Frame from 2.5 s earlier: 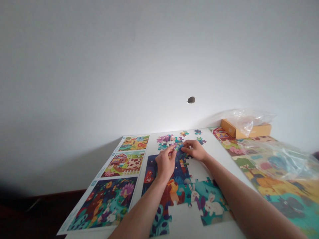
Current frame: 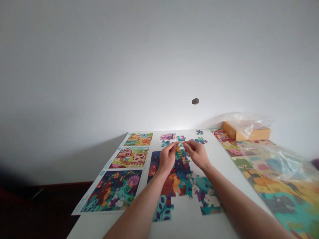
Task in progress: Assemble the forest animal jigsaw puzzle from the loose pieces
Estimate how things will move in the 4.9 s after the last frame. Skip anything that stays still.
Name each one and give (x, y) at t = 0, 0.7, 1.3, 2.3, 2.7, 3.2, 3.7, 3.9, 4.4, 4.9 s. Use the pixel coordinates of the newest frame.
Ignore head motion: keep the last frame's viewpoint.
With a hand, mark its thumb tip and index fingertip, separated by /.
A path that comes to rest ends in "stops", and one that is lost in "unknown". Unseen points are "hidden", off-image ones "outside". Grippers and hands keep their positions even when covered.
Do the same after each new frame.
puzzle piece with yellow flower: (181, 146) (181, 189) (182, 211) stops
left hand: (176, 146)/(179, 143) (175, 146)/(178, 150) (180, 150)/(183, 154) (181, 150)/(184, 155) (181, 150)/(184, 155) (181, 150)/(184, 155) (165, 152)/(166, 143) (169, 155)/(170, 145) (172, 154)/(174, 149) (172, 155)/(174, 148)
right hand: (185, 146)/(183, 148) (185, 182)/(186, 183) (186, 199)/(190, 202) (180, 204)/(189, 198) (180, 207)/(184, 202) (176, 204)/(180, 202) (178, 200)/(179, 198) (183, 161)/(182, 161) (184, 153)/(183, 144) (184, 154)/(181, 146)

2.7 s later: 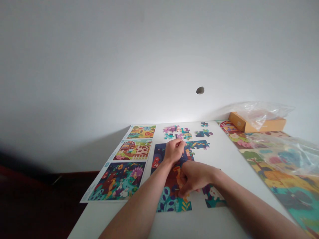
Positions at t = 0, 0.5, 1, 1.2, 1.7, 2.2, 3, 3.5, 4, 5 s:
left hand: (184, 142)/(187, 147) (184, 142)/(187, 147) (167, 144)/(168, 135) (171, 147)/(173, 137) (175, 146)/(177, 141) (174, 147)/(177, 140) (175, 147)/(178, 141) (175, 147)/(178, 141) (175, 147)/(179, 141) (179, 147)/(181, 142)
right hand: (183, 198)/(187, 193) (179, 196)/(183, 194) (181, 191)/(182, 189) (186, 153)/(185, 153) (187, 145)/(186, 136) (187, 146)/(185, 138) (182, 147)/(180, 140) (187, 143)/(184, 136) (190, 145)/(189, 137) (189, 141)/(187, 140)

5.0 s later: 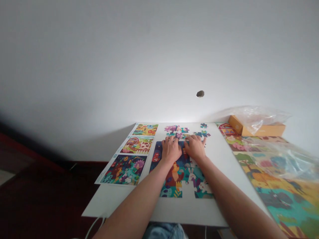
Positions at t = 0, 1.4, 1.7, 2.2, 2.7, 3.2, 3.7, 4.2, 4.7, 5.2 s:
teal and purple puzzle piece: (184, 130) (184, 129) (183, 126) (186, 184) (188, 188) (188, 192) stops
left hand: (177, 145)/(179, 140) (171, 140)/(174, 138) stops
right hand: (186, 140)/(185, 139) (183, 133)/(185, 128) (185, 127)/(186, 126) (185, 180)/(184, 176) (185, 181)/(183, 178) (185, 186)/(183, 180) (184, 186)/(184, 182) (186, 181)/(186, 177) (188, 183)/(187, 179) (191, 181)/(189, 176)

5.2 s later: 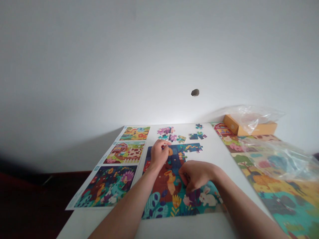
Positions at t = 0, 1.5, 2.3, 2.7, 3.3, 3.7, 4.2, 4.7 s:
left hand: (165, 147)/(171, 145) (165, 147)/(171, 146) (165, 147)/(171, 146) (165, 146)/(171, 145) (165, 147)/(171, 146) (166, 147)/(172, 146) (166, 147)/(172, 146) (171, 153)/(173, 153)
right hand: (190, 193)/(188, 187) (191, 200)/(188, 191) (194, 202)/(189, 191) (195, 202)/(190, 192) (192, 197)/(192, 187) (186, 193)/(190, 185) (189, 195)/(192, 185) (194, 200)/(194, 190)

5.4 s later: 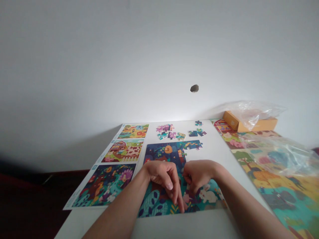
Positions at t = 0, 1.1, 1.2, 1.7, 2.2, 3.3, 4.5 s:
right hand: (194, 199)/(195, 188) (193, 194)/(193, 187) (193, 195)/(193, 186) (189, 193)/(193, 184) (189, 194)/(193, 185) (194, 193)/(194, 185) (191, 197)/(190, 185)

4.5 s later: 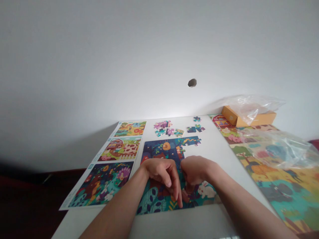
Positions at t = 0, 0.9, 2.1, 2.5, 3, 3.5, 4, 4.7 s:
puzzle piece with yellow flower: (171, 204) (171, 204) (171, 204) (171, 204) (166, 205) stops
teal and purple puzzle piece: (187, 202) (188, 202) (187, 199) (186, 199) (180, 203) stops
partly assembled forest animal puzzle: (178, 170) (178, 170) (177, 170) (176, 171) (172, 173) stops
left hand: (171, 186)/(178, 201) (172, 188)/(180, 202) (180, 150)/(178, 138) (182, 150)/(179, 137) (177, 152)/(176, 139) (178, 144)/(178, 138) (175, 143)/(179, 138) (169, 137)/(170, 131)
right hand: (190, 193)/(189, 181) (193, 189)/(192, 184) (187, 141)/(185, 137) (187, 143)/(186, 141) (185, 140)/(184, 141) (181, 138)/(180, 135) (183, 134)/(181, 133) (180, 136)/(179, 130)

